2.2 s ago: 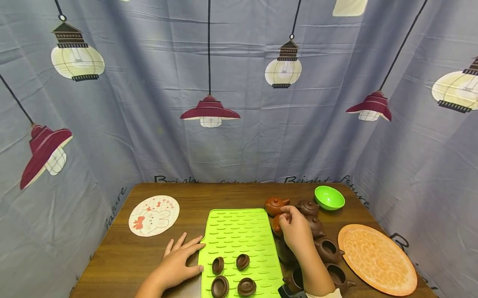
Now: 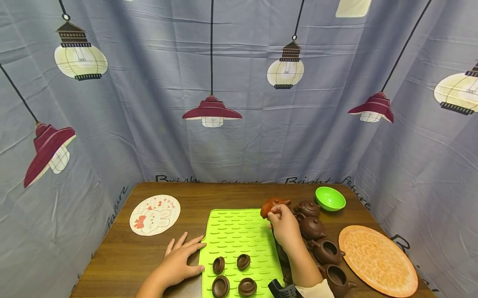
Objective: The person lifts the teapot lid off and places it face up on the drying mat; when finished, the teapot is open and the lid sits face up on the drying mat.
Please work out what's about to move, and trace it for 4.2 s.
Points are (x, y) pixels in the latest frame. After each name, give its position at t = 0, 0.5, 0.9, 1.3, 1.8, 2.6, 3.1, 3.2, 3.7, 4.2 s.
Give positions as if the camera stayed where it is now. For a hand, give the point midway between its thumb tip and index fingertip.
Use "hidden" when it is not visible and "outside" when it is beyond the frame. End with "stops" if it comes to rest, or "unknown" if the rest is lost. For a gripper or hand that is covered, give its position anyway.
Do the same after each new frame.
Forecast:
red-orange clay teapot lid: (266, 210) (243, 216) (228, 227) (224, 234) (220, 240) (218, 242) stops
right hand: (274, 214) (252, 219) (236, 230) (231, 238) (229, 245) (228, 247) (231, 248) (233, 246) (239, 234) (261, 224)

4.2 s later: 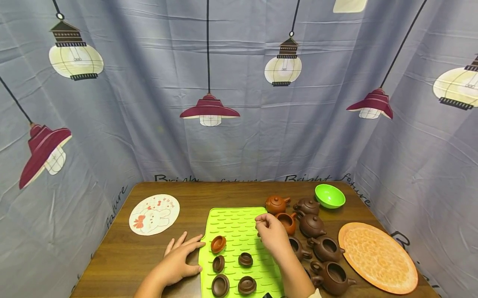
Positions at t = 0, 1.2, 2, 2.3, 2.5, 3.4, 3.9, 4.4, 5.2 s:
dark brown clay teapot lid: (313, 222) (313, 222) (311, 221) (311, 219) (310, 217) (294, 216) (280, 216) (264, 219) (245, 236)
right hand: (261, 222) (320, 218) (321, 220) (321, 219) (319, 219) (302, 220) (286, 218) (270, 222) (253, 238)

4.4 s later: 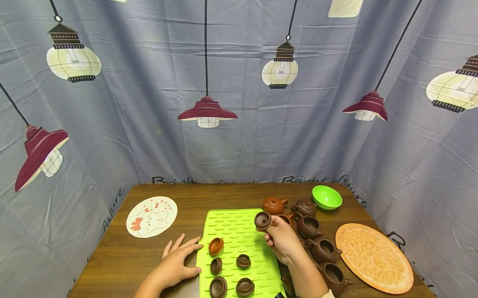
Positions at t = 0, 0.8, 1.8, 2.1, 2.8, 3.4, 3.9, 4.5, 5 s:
dark brown clay teapot lid: (262, 220) (243, 237) (241, 242) stops
right hand: (268, 223) (251, 239) (250, 246) (250, 246) (257, 233) (278, 201) (278, 198) (278, 202) (275, 199)

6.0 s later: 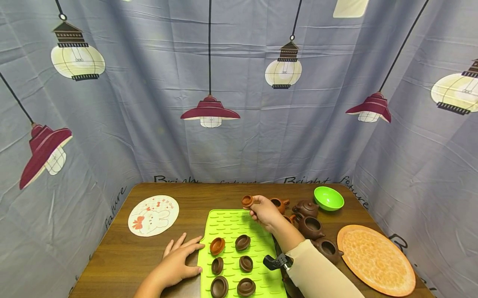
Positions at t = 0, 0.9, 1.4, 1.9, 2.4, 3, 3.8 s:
small red-orange clay teapot lid: (247, 201) (222, 223) (218, 225) stops
right hand: (253, 203) (229, 225) (227, 228) (232, 226) (259, 207) (306, 197) (315, 206)

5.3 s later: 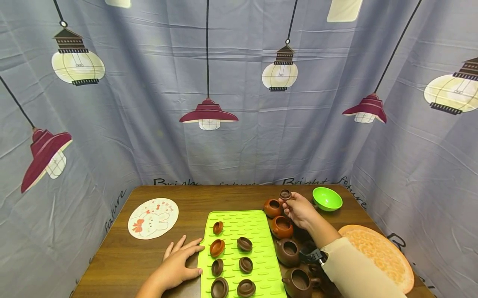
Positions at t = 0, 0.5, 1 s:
small dark brown clay teapot lid: (285, 195) (258, 204) hidden
right hand: (287, 197) (263, 207) unknown

